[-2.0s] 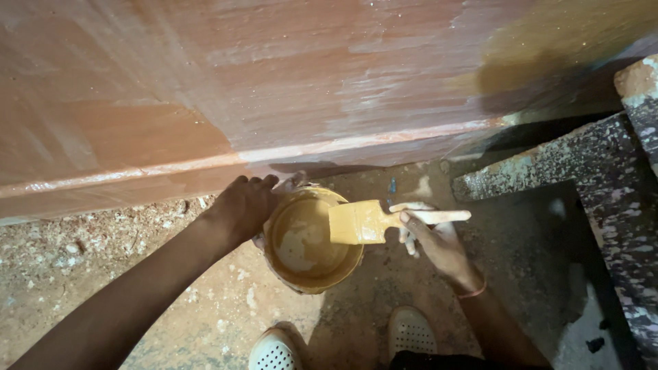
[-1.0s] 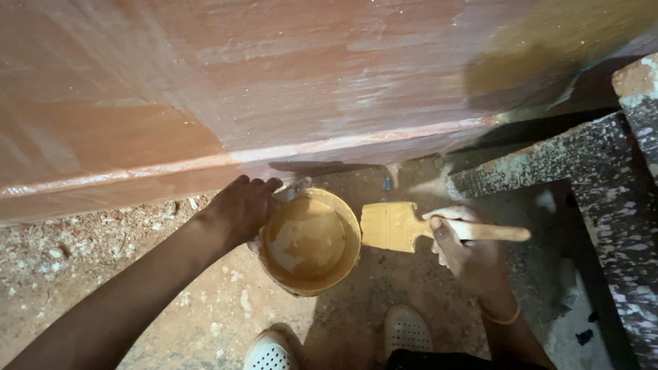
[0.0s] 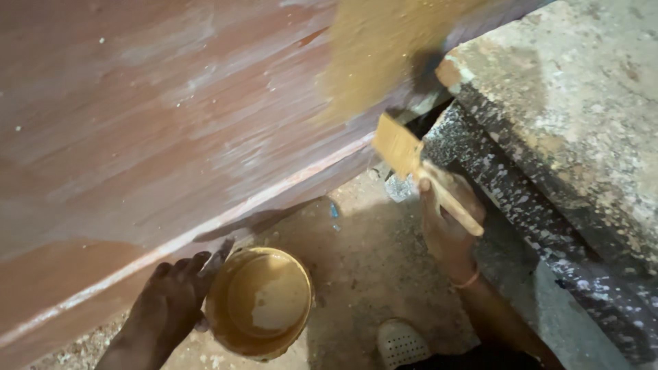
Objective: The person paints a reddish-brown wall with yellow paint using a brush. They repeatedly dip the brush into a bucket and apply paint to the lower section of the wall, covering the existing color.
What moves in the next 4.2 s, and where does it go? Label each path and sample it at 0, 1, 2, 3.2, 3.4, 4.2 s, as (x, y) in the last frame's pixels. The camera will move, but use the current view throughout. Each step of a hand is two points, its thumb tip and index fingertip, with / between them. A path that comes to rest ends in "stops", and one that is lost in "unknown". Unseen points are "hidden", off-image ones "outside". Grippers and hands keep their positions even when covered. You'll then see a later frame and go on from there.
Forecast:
wooden-handled paintbrush coated in yellow paint: (422, 172) (402, 166) (429, 141) (399, 132) (438, 121) (411, 153)
left hand: (203, 313)/(220, 248) (292, 283)/(285, 210) (287, 291)/(279, 211) (287, 296)/(275, 213) (287, 296)/(274, 214) (292, 294)/(277, 210)
right hand: (424, 178)/(426, 168) (409, 184)/(410, 169) (424, 156)/(426, 151) (425, 152)/(420, 146) (443, 143)/(439, 138) (415, 173)/(414, 167)

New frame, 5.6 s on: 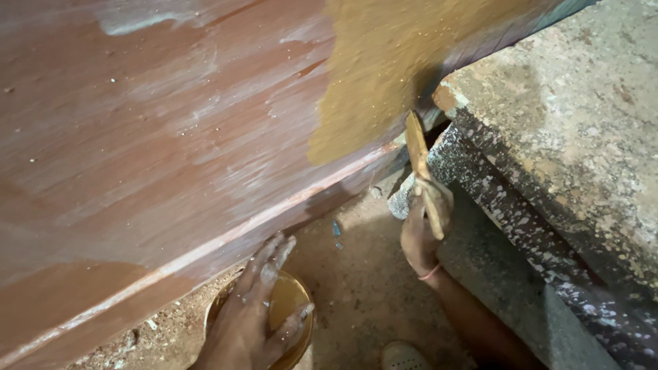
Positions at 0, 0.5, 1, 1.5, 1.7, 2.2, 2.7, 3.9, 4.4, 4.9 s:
wooden-handled paintbrush coated in yellow paint: (423, 172) (414, 158) (394, 198) (373, 199) (344, 230) (413, 182) (387, 189) (410, 185) (339, 243) (253, 308)
left hand: (303, 316)/(292, 235) (305, 317)/(296, 235) (307, 316)/(299, 234) (297, 319)/(290, 237) (298, 317)/(286, 240) (296, 323)/(283, 242) (294, 322)/(283, 243) (297, 320)/(284, 246) (252, 298)/(226, 255) (222, 351)/(201, 310)
right hand: (420, 186)/(421, 179) (410, 176)/(411, 168) (409, 220)/(404, 209) (376, 213)/(374, 205) (358, 238)/(355, 231) (405, 196)/(406, 189) (387, 207)/(386, 200) (398, 210)/(405, 200) (359, 258)/(352, 249) (269, 336)/(252, 335)

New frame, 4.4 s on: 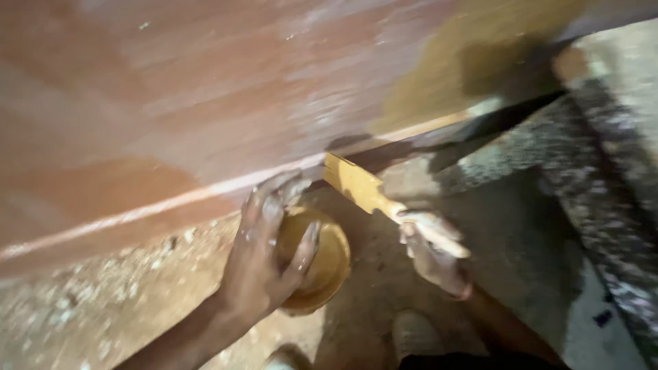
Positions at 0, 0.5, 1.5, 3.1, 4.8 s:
wooden-handled paintbrush coated in yellow paint: (389, 206) (289, 244) (293, 251) (352, 200) (349, 218)
left hand: (312, 231)/(298, 181) (268, 274)/(256, 230) outside unknown
right hand: (406, 226)/(400, 216) (299, 275)/(283, 269) (310, 268)/(289, 257) (354, 184)/(348, 184) (343, 212)/(344, 211)

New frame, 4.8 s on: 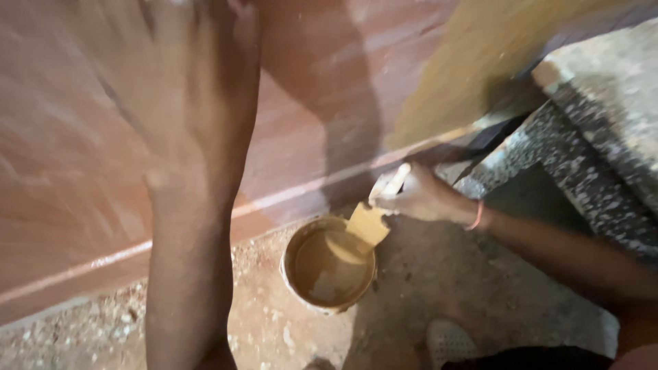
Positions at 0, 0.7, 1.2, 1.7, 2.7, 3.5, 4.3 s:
wooden-handled paintbrush coated in yellow paint: (380, 207) (466, 117) outside outside outside outside outside
left hand: (210, 13)/outside (251, 24)/outside (280, 23)/outside outside outside outside outside
right hand: (375, 201)/(375, 202) outside outside outside outside outside outside

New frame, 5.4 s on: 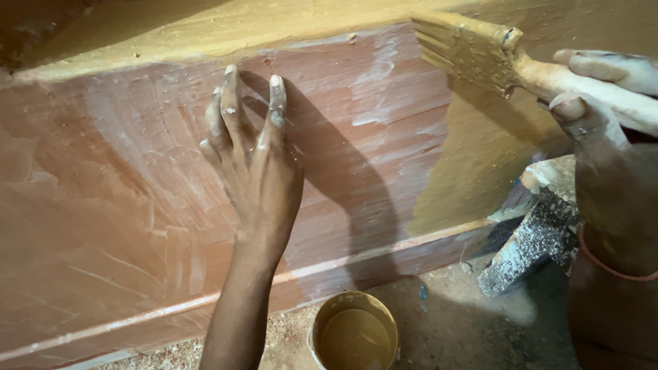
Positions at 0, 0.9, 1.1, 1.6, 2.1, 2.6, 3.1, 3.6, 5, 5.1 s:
wooden-handled paintbrush coated in yellow paint: (535, 75) (521, 87) (521, 75) (446, 83) (503, 62) (640, 50) (494, 95) (585, 49) (473, 146) (444, 164)
left hand: (261, 142)/(277, 91) (258, 137)/(274, 89) (258, 137)/(275, 89) (276, 133)/(273, 83) (319, 141)/(279, 80) (320, 138)/(282, 81) (324, 139)/(281, 81) (323, 139)/(293, 77) (316, 141)/(287, 74) (316, 141)/(288, 75)
right hand: (562, 99)/(572, 76) (549, 95)/(558, 76) (558, 86)/(564, 67) (464, 88)/(472, 65) (527, 61)/(541, 41) outside (524, 100)/(525, 80) (620, 45)/(628, 34) (493, 159)/(490, 161) (457, 184)/(455, 181)

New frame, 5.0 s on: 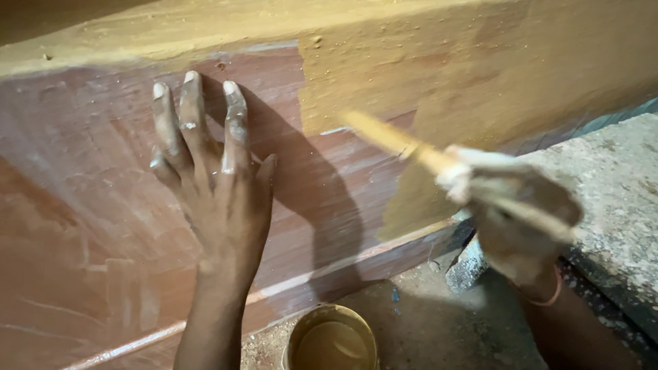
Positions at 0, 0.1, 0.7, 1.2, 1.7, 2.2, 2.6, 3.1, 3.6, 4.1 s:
wooden-handled paintbrush coated in yellow paint: (444, 164) (416, 185) (416, 160) (507, 151) (443, 144) (446, 119) (550, 52) (434, 218) (342, 335) (328, 348)
left hand: (274, 160)/(234, 88) (274, 159)/(236, 90) (272, 160)/(232, 91) (272, 161)/(228, 94) (271, 166)/(227, 94) (265, 163)/(225, 90) (269, 167)/(220, 96) (269, 161)/(224, 132) (276, 341)/(278, 314) (270, 355)/(271, 358)
right hand: (465, 177)/(463, 180) (431, 206)/(428, 203) (429, 180)/(435, 162) (504, 178)/(510, 169) (466, 155)/(455, 161) (441, 156)/(437, 147) (544, 71)/(552, 77) (436, 234)/(436, 234) (355, 344)/(335, 339) (344, 357)/(336, 359)

